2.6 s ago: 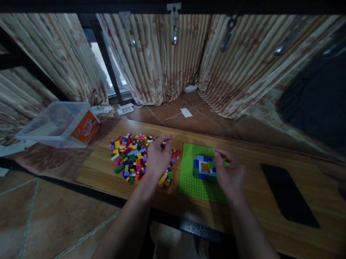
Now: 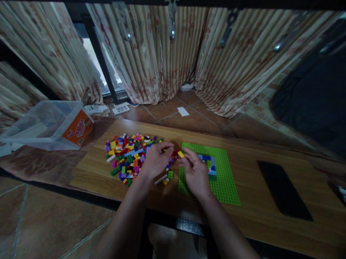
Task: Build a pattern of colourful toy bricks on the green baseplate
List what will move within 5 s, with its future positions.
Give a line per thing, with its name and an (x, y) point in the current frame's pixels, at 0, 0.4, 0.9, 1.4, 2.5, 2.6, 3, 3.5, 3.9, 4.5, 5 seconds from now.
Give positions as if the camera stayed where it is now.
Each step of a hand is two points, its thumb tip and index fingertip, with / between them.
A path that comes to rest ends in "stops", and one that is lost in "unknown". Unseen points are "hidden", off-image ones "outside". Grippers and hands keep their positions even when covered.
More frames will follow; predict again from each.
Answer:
narrow yellow brick: (181, 154) (184, 156) (187, 158) (192, 162) (175, 170) (174, 170) (174, 168) (175, 169) hidden hidden hidden
long red brick: (165, 157) (165, 157) (165, 157) (165, 157) (165, 157) (165, 157) (167, 156) (169, 149) (191, 154) (195, 158) (197, 159)
left hand: (174, 149)/(177, 148) (184, 153)/(188, 153) (187, 156)/(190, 153) (191, 160)/(194, 157) (156, 143)/(158, 142) (153, 145)/(156, 145) (161, 159)/(166, 159) (167, 152)/(169, 153) (194, 160)/(195, 160) (196, 163)/(198, 160) (196, 165)/(201, 165)
right hand: (183, 158)/(182, 149) (184, 159)/(182, 157) (228, 150)/(228, 147) (195, 168)/(195, 155) (174, 176)/(173, 166) (173, 176)/(171, 166) (174, 172)/(171, 165) (198, 159)/(195, 157) (210, 157)/(209, 150) (196, 169)/(195, 155) (198, 170)/(196, 158)

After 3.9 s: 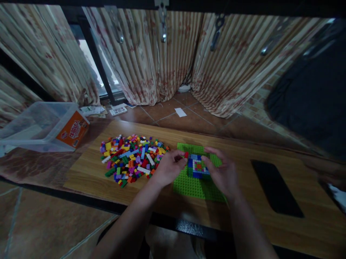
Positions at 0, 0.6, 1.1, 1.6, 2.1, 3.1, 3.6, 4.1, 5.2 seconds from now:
long red brick: (186, 155) (190, 158) (192, 159) (195, 164) (191, 162) stops
left hand: (188, 160)/(189, 160) (191, 163)/(193, 160) (190, 165)/(196, 165) (192, 165)/(196, 166) (186, 163)/(191, 159) (186, 165)/(191, 168) stops
right hand: (204, 157)/(204, 150) (191, 169)/(190, 155) (193, 170)/(191, 158) (196, 170)/(196, 158) (192, 168)/(190, 156) (191, 165)/(188, 153) stops

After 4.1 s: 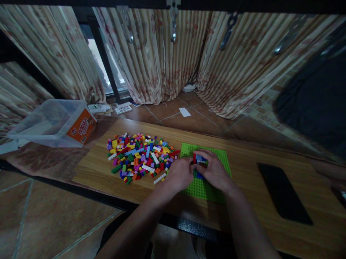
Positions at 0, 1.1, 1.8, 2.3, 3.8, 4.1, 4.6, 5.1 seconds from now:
long red brick: (176, 153) (176, 153) (176, 153) (176, 153) hidden (181, 155) (192, 162) (177, 150)
left hand: (193, 165)/(194, 167) (191, 165)/(194, 167) (190, 165)/(194, 170) (160, 147)/(166, 144) (183, 152)/(184, 154) (184, 147)/(184, 152) (198, 152)/(193, 157) (181, 140)/(178, 145)
right hand: (195, 164)/(193, 154) (195, 165)/(193, 152) (214, 155)/(212, 152) (214, 154)/(211, 152) (216, 152)/(211, 150) (213, 152)/(209, 151) (194, 157)/(191, 156) (182, 165)/(177, 165)

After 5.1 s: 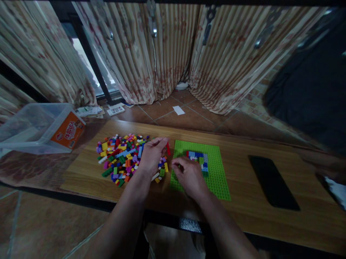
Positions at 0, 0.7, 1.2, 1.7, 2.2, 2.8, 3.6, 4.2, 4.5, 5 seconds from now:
long red brick: (168, 149) (183, 161) (191, 160) (190, 160) (188, 158) (189, 158) (188, 156) (188, 160) stops
left hand: (171, 139)/(169, 143) (187, 153)/(186, 153) (183, 155)/(185, 155) (186, 162)/(189, 158) (184, 160)/(190, 160) (184, 161)/(189, 159) (187, 157)/(189, 159) (186, 153)/(186, 160) (170, 145)/(174, 148) (156, 150)/(165, 144)
right hand: (174, 164)/(170, 164) (179, 170)/(181, 155) (188, 168)/(191, 154) (188, 169)/(190, 154) (188, 166)/(193, 166) (189, 165)/(192, 169) (187, 166)/(191, 168) (197, 159)/(199, 161) (207, 156)/(206, 159) (207, 155)/(206, 158)

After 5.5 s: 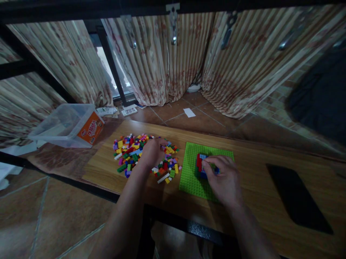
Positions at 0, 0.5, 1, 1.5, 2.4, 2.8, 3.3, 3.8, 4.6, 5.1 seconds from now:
wide yellow brick: hidden hidden (187, 153) (193, 157) (176, 167) (175, 165) hidden hidden (179, 160) (179, 160)
left hand: (161, 148)/(169, 144) (167, 153)/(171, 153) (186, 159)/(188, 160) (190, 161)/(192, 163) (158, 149)/(162, 147) (153, 145)/(156, 146) (154, 145)/(158, 146) (158, 146)/(161, 148) (134, 168)/(138, 162) (143, 161)/(144, 160)
right hand: (205, 162)/(203, 164) (198, 162)/(198, 164) (196, 160)/(194, 155) (194, 159)/(193, 158) (183, 163)/(179, 161) (175, 173)/(171, 172) (174, 176)/(170, 173) (173, 177)/(170, 173) (175, 171)/(171, 168) (176, 170)/(171, 166)

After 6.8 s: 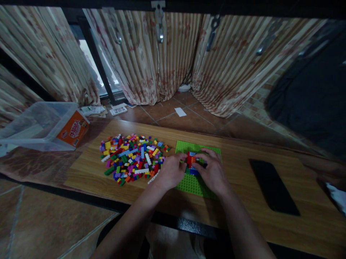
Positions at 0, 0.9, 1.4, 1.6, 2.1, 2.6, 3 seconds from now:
left hand: (184, 164)/(190, 158) (185, 169)/(195, 159) (185, 171)/(193, 160) (188, 171)/(193, 160) (187, 171)/(193, 160) (184, 165)/(188, 151) (186, 166)/(191, 153)
right hand: (194, 163)/(193, 158) (198, 161)/(196, 159) (198, 160)/(194, 162) (198, 161)/(194, 162) (202, 158)/(198, 159) (210, 156)/(206, 156) (206, 158)/(206, 156)

